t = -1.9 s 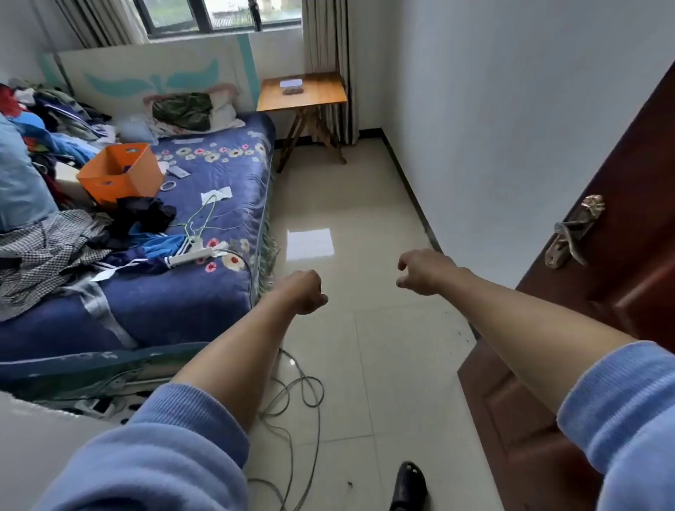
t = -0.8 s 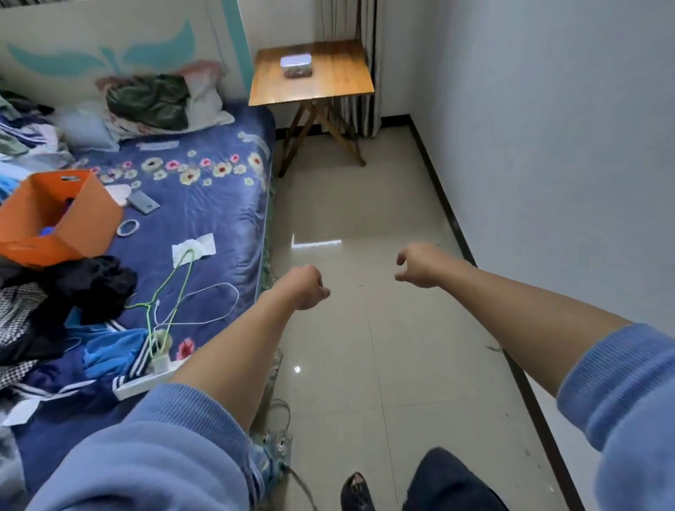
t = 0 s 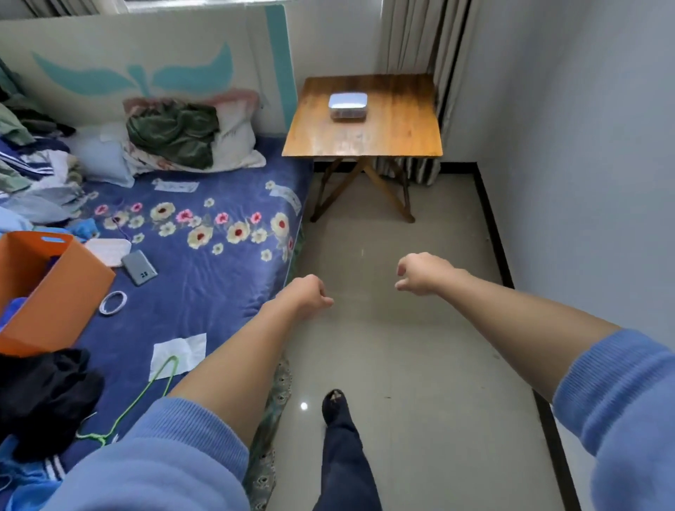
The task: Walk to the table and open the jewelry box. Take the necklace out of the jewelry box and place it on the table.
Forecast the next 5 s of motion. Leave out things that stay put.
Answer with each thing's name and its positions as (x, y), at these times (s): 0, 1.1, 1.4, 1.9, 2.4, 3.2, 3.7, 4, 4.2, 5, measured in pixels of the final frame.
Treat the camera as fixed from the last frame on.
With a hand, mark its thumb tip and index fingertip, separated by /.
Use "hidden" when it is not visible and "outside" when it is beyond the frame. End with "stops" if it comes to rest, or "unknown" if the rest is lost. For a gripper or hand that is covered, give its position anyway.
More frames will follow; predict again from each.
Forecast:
left hand: (330, 300)/(320, 304) (333, 114)/(327, 120) (321, 106)/(316, 112) (326, 100)/(324, 105) (332, 101)/(333, 100) (327, 90)/(327, 94) (329, 107)/(330, 111) stops
right hand: (396, 285)/(398, 276) (365, 110)/(370, 111) (357, 107)/(362, 109) (363, 95)/(369, 97) (362, 99)/(365, 102) (365, 76)/(366, 80) (364, 91)/(368, 88) (343, 91)/(345, 96) (341, 104)/(345, 107) (338, 103)/(341, 105)

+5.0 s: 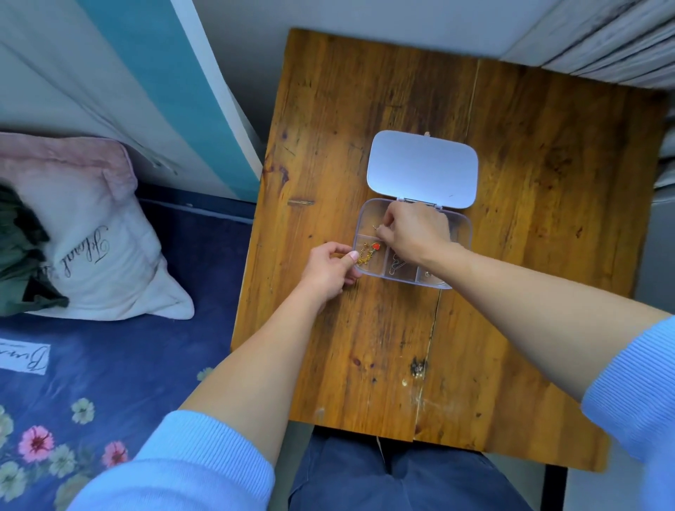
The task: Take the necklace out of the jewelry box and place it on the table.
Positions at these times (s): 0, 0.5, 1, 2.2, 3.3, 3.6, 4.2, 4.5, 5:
thin necklace with white flower pendant: (376, 236) (418, 256) (460, 299) (279, 318) (274, 321) stops
gold necklace with red pendant: (369, 253) (369, 253) (369, 253) (369, 253) (369, 253) (369, 253) (362, 251) (379, 252) (429, 282)
left hand: (355, 251)/(354, 252) (357, 245)/(359, 241) (418, 267)/(425, 267) (258, 253)/(260, 255) (298, 227)/(296, 227) (338, 207)/(332, 220) (362, 203)/(355, 218) (367, 205)/(363, 221) (407, 268)/(422, 255)
right hand: (380, 226)/(387, 224) (453, 276)/(450, 272) (483, 320)/(480, 312) (299, 384)/(302, 387) (369, 308)/(366, 316) (381, 244)/(377, 238) (383, 243)/(381, 246) (394, 247)/(401, 247) (444, 301)/(442, 293)

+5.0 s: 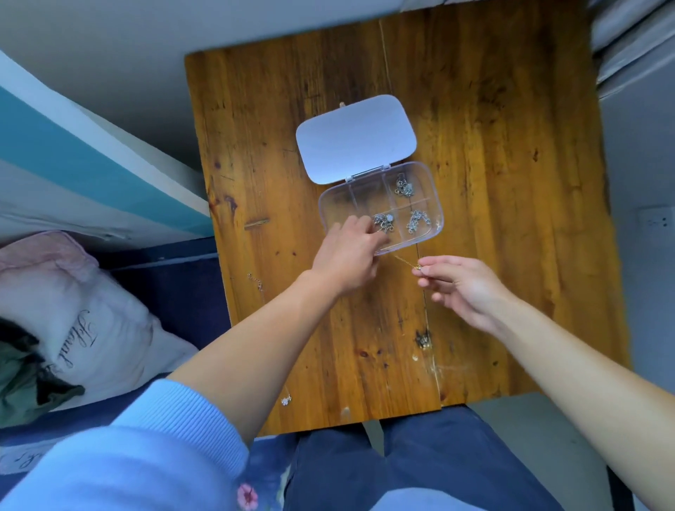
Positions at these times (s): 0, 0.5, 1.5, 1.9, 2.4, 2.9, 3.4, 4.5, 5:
gold necklace with red pendant: (401, 259) (415, 259) (316, 342) (326, 366) (325, 352) (312, 327) (315, 332) stops
silver necklace with round pale pendant: (384, 221) (384, 221) (384, 221) (384, 221) (384, 221) (384, 221) (384, 221) (382, 232) (400, 246)
left hand: (376, 253)/(387, 235) (381, 244)/(376, 248) (280, 267)/(273, 279) (318, 296)/(299, 299) (319, 299)/(313, 306) (306, 267)/(301, 271) (323, 216)/(322, 227) (322, 217)/(321, 230) (322, 217)/(314, 216)
right hand: (421, 272)/(417, 265) (451, 273)/(448, 267) (343, 384)/(343, 391) (333, 391)/(337, 398) (331, 389)/(334, 395) (322, 377)/(329, 379) (386, 224)/(381, 218) (391, 227)/(395, 225) (422, 261)/(426, 251)

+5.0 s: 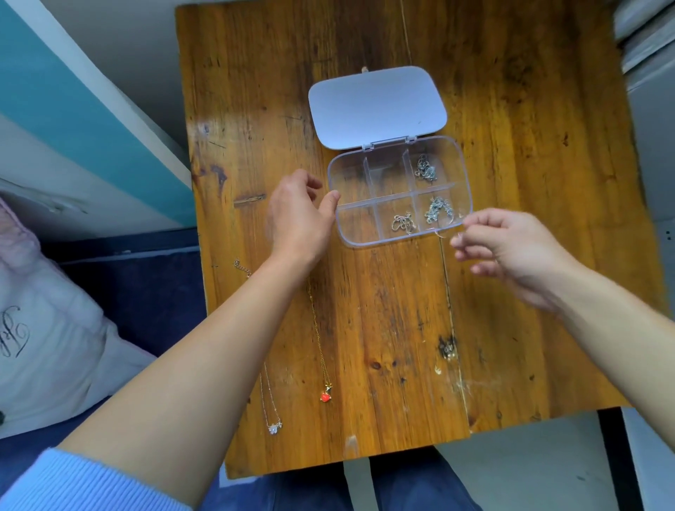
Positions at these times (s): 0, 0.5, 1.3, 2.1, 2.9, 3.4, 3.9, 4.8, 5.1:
silver necklace with round pale pendant: (424, 229) (470, 239) (440, 237) (366, 330) stops
silver necklace with small elongated pendant: (439, 210) (439, 210) (439, 210) (439, 210) (439, 210) (433, 213) (432, 212) (443, 272) (424, 310)
left hand: (333, 188)/(322, 188) (441, 234)/(449, 218) (356, 219)/(362, 221) (353, 253)/(349, 258) (337, 191)/(331, 197) (338, 192)/(335, 200) (339, 193)/(336, 199) (340, 193)/(335, 200) (342, 191)/(325, 190)
right hand: (454, 242)/(461, 229) (504, 261)/(505, 251) (531, 255)/(525, 245) (374, 402)/(383, 410) (466, 209)/(456, 203) (449, 200)/(443, 197) (450, 187)/(448, 192) (461, 319)/(449, 317) (451, 353)/(444, 357)

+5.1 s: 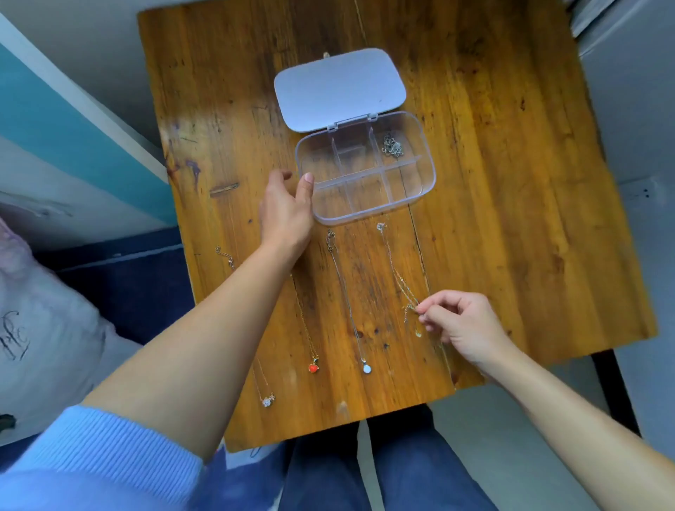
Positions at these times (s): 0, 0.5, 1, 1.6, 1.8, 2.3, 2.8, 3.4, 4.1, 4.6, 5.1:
silver necklace with small elongated pendant: (399, 277) (412, 305) (415, 303) (382, 276) (399, 292) (390, 312) stops
silver necklace with pale heart pendant: (391, 146) (391, 146) (391, 146) (391, 146) (391, 146) (391, 146) (391, 146) (385, 138) (425, 126) (464, 194) (508, 236)
left hand: (307, 170)/(294, 172) (396, 267)/(386, 262) (385, 270)/(381, 272) (338, 241)/(333, 234) (355, 243)/(352, 239) (373, 234)/(375, 234) (319, 185)/(315, 193) (317, 186)/(317, 196) (318, 184)/(316, 196) (323, 185)/(314, 191) (449, 226)/(447, 221)
right hand: (426, 314)/(418, 317) (429, 318)/(445, 312) (442, 311)/(447, 311) (423, 313)/(428, 317) (442, 345)/(445, 347) (408, 374)/(408, 373) (439, 185)/(435, 180) (398, 128)/(401, 124) (431, 113)/(423, 110) (488, 190)/(491, 175) (556, 244)/(550, 233)

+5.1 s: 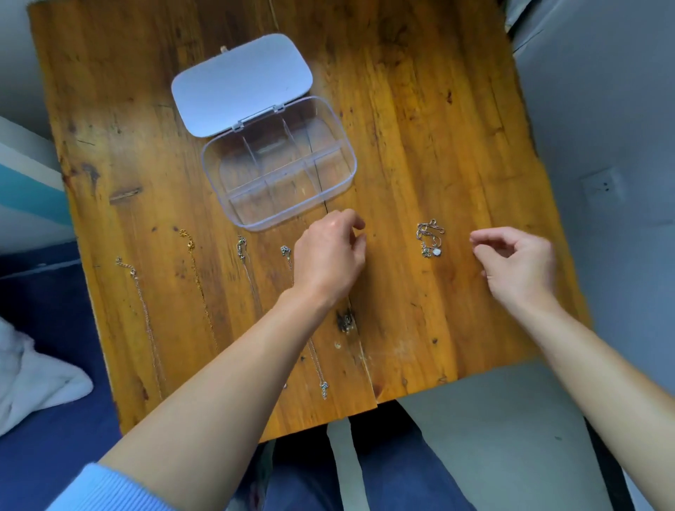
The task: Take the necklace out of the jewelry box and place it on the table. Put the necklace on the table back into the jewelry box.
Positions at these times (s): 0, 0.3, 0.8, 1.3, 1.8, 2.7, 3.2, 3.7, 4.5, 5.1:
silver necklace with small elongated pendant: (309, 337) (309, 337) (309, 337) (309, 337) (309, 337) (309, 337) (309, 337) (295, 312) (265, 165) (272, 211)
silver necklace with pale heart pendant: (430, 238) (431, 235) (474, 262) (477, 255) (387, 258) (333, 301) (322, 297) stops
left hand: (361, 231)/(361, 224) (394, 218)/(395, 215) (459, 248)/(456, 233) (406, 260)/(409, 255) (318, 249)/(327, 247) (319, 225)/(310, 225) (219, 245)/(213, 249) (239, 275)/(230, 289) (244, 275)/(236, 286) (268, 291)/(246, 300)
right hand: (479, 246)/(470, 236) (431, 250)/(441, 250) (499, 281)/(496, 273) (537, 255)/(525, 241) (448, 283)/(435, 276) (345, 367)/(353, 375) (306, 326)/(317, 323) (296, 308)/(302, 319) (256, 117)/(251, 120) (315, 136)/(316, 129)

